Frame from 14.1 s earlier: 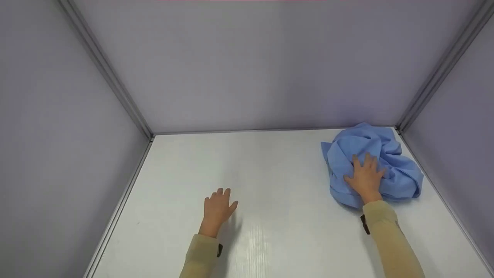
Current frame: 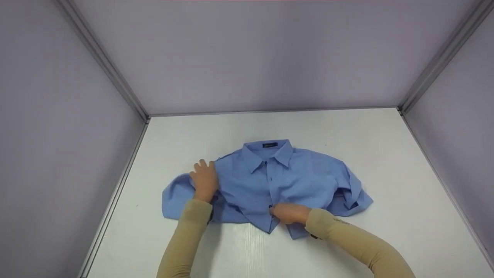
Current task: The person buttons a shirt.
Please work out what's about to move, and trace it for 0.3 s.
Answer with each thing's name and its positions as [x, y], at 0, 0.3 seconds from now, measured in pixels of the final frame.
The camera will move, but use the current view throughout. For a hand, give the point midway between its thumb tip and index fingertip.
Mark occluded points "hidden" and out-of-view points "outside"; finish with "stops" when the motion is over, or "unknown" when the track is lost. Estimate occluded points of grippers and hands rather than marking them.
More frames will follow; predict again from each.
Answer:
left hand: [211, 169] [247, 194]
right hand: [275, 218] [278, 208]

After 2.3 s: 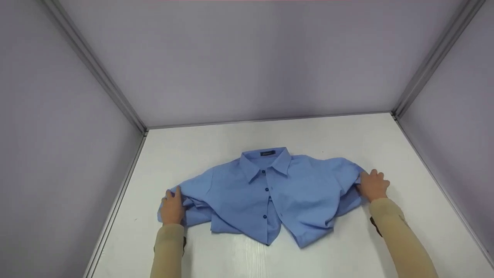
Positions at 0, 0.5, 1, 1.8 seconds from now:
left hand: [181, 197] [187, 222] [181, 202] unknown
right hand: [360, 181] [357, 202] [359, 190] unknown

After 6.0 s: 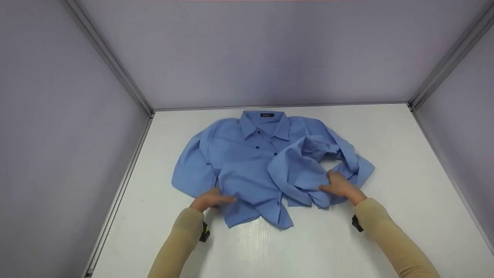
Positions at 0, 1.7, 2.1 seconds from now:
light blue button-up shirt: [267, 166] [271, 177] [271, 177]
left hand: [227, 193] [266, 194] [287, 199]
right hand: [321, 181] [285, 176] [291, 171]

